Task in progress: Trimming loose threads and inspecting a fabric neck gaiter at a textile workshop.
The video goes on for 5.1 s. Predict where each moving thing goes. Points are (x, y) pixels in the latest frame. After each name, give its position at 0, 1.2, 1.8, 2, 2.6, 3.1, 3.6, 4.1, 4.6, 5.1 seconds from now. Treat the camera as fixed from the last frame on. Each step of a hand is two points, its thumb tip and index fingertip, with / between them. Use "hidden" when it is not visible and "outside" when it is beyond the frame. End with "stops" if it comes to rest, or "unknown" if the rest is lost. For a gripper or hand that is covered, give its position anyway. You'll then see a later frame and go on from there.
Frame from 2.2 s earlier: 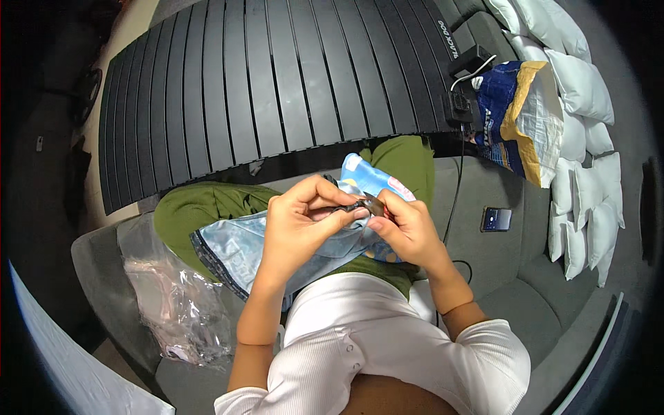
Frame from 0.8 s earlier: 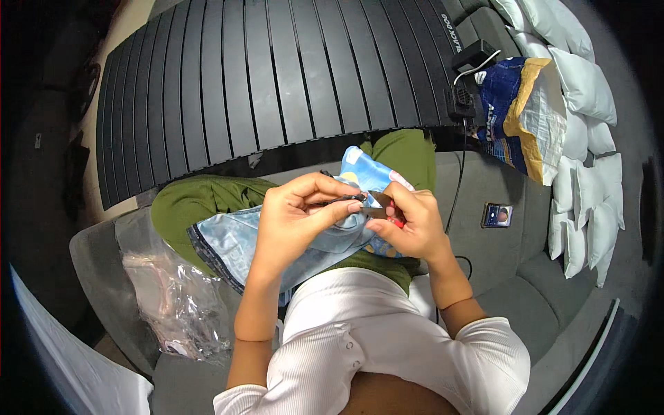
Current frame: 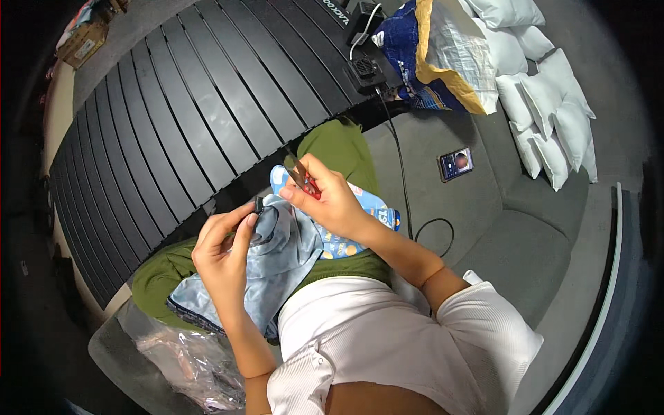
light blue fabric neck gaiter with black trim: (278, 241) (297, 248) (272, 250) (262, 243) (260, 260) (261, 253) (270, 262) (272, 256) (259, 267) (266, 252)
red-handled thread snips: (304, 179) (297, 183) (291, 196) (302, 178) (307, 182) (323, 176) (333, 166) (334, 145) (315, 181) (348, 131)
left hand: (250, 218)/(246, 206) (304, 226)/(295, 221) (262, 233)/(255, 207) (226, 226)/(223, 206) (242, 235)/(248, 218) (253, 243)/(261, 244) (256, 252)/(267, 251) (264, 267)/(270, 258) (258, 255)/(264, 256) (244, 262)/(248, 253)
right hand: (284, 194)/(296, 187) (276, 181)/(285, 189) (282, 225)/(305, 203) (287, 208)/(313, 190) (292, 219)/(317, 197) (297, 194)/(326, 182) (307, 201)/(337, 182) (309, 168)/(318, 160) (289, 221)/(320, 191) (331, 154)/(352, 147)

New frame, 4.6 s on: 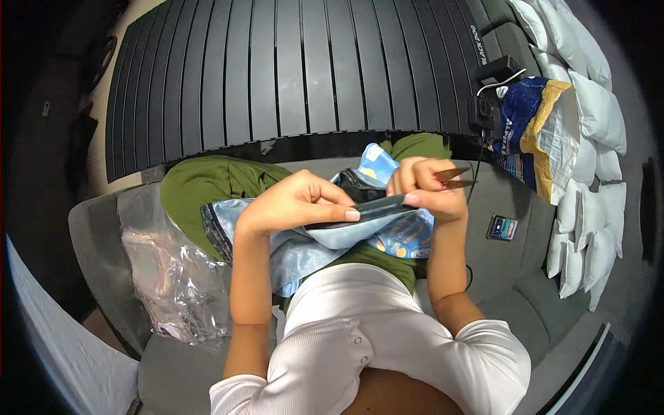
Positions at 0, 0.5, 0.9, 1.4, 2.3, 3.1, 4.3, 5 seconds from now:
light blue fabric neck gaiter with black trim: (344, 226) (364, 216) (347, 217) (358, 215) (372, 219) (364, 220) (345, 202) (339, 214)
red-handled thread snips: (444, 181) (484, 159) (429, 180) (460, 181) (444, 167) (441, 173) (394, 178) (378, 195)
left hand: (351, 215)/(349, 218) (339, 213)/(343, 207) (360, 212)/(354, 204) (354, 196)/(345, 206) (363, 216)/(361, 221) (362, 214)/(369, 210) (342, 185)/(347, 158) (341, 177)/(347, 155)
right hand: (405, 200)/(439, 190) (466, 168)/(475, 171) (400, 203)/(428, 187) (441, 209)/(450, 195) (421, 182)/(439, 177) (408, 192)/(437, 182) (378, 190)/(382, 150) (365, 204)/(374, 171)

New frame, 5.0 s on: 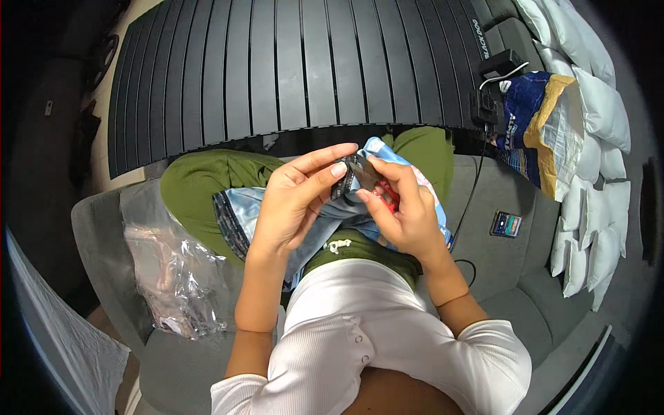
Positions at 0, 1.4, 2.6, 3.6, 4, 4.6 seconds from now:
red-handled thread snips: (379, 187) (379, 184) (396, 184) (379, 189) (378, 191) (379, 197)
left hand: (340, 168)/(347, 146) (341, 170)/(351, 148) (345, 174)/(354, 153) (347, 177)/(355, 157) (339, 176)/(340, 142) (337, 177)/(341, 142)
right hand: (365, 196)/(374, 162) (367, 193)/(376, 160) (376, 190)/(391, 169) (366, 198)/(384, 180) (371, 201)/(383, 184) (367, 206)/(389, 186)

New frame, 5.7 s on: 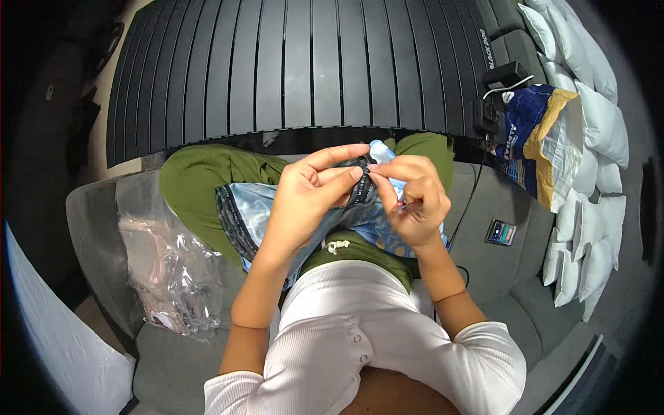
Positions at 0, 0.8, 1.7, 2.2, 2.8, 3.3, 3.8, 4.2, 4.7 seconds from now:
light blue fabric neck gaiter with black trim: (353, 204) (344, 207) (363, 205) (368, 210) (368, 210) (368, 218) (370, 227) (373, 210) (371, 208)
red-handled thread snips: (407, 200) (417, 181) (436, 166) (458, 170) (423, 193) (420, 178) (427, 165) (428, 144) (429, 154)
left hand: (359, 172)/(366, 151) (375, 183)/(373, 171) (373, 186)/(374, 170) (377, 194)/(377, 170) (375, 194)/(374, 161) (383, 201)/(389, 193) (379, 216)/(387, 199) (372, 213)/(376, 156) (364, 200)/(366, 156)
right hand: (375, 176)/(410, 191) (387, 170)/(419, 179) (395, 168)/(436, 170) (436, 171)/(451, 176) (386, 190)/(396, 190) (391, 185)/(399, 186) (397, 172)/(401, 178) (410, 133)/(407, 115) (403, 177)/(402, 167)

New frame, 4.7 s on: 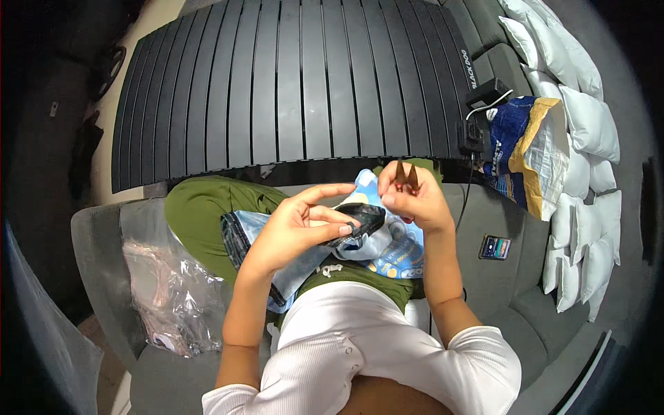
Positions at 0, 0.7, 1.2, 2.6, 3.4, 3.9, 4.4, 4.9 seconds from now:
red-handled thread snips: (406, 182) (394, 213) (394, 214) (377, 224) (373, 226) (396, 208) (378, 235) (385, 226)
left hand: (348, 227)/(349, 188) (347, 209)/(347, 188) (356, 221)/(359, 228) (346, 202)/(334, 223) (347, 202)/(338, 219) (347, 206)/(332, 231) (346, 204)/(336, 225) (349, 205)/(342, 223)
right hand: (382, 204)/(381, 195) (362, 212)/(363, 199) (364, 212)/(365, 212) (359, 212)/(362, 210) (356, 212)/(361, 210) (368, 209)/(370, 209) (361, 220)/(365, 216) (367, 215)/(371, 213)

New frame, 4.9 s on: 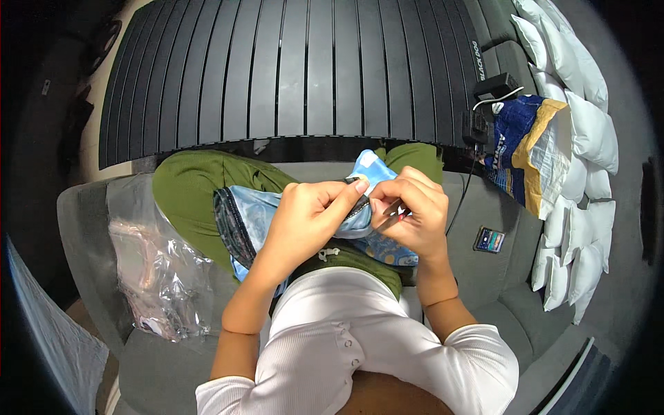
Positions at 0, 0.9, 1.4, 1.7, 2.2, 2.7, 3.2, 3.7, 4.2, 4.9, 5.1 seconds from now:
red-handled thread snips: (395, 211) (384, 213) (403, 208) (399, 213) (419, 192) (393, 203) (391, 202) (395, 201) (417, 205) (433, 198) (417, 209)
left hand: (359, 186)/(348, 205) (354, 177)/(343, 199) (362, 214)/(366, 192) (362, 209)/(363, 195) (357, 208)/(360, 197) (348, 191)/(352, 180) (349, 196)/(355, 182) (348, 197)/(354, 185) (362, 206)/(364, 180) (357, 201)/(361, 177) (356, 198)/(359, 176)
right hand: (377, 198)/(382, 197) (365, 194)/(370, 189) (376, 188)/(381, 187) (375, 193)/(380, 192) (400, 197)/(403, 176) (377, 208)/(392, 192) (374, 203)/(391, 192) (379, 202)/(395, 193) (390, 210)/(406, 183) (405, 191)/(403, 194) (385, 201)/(389, 193)

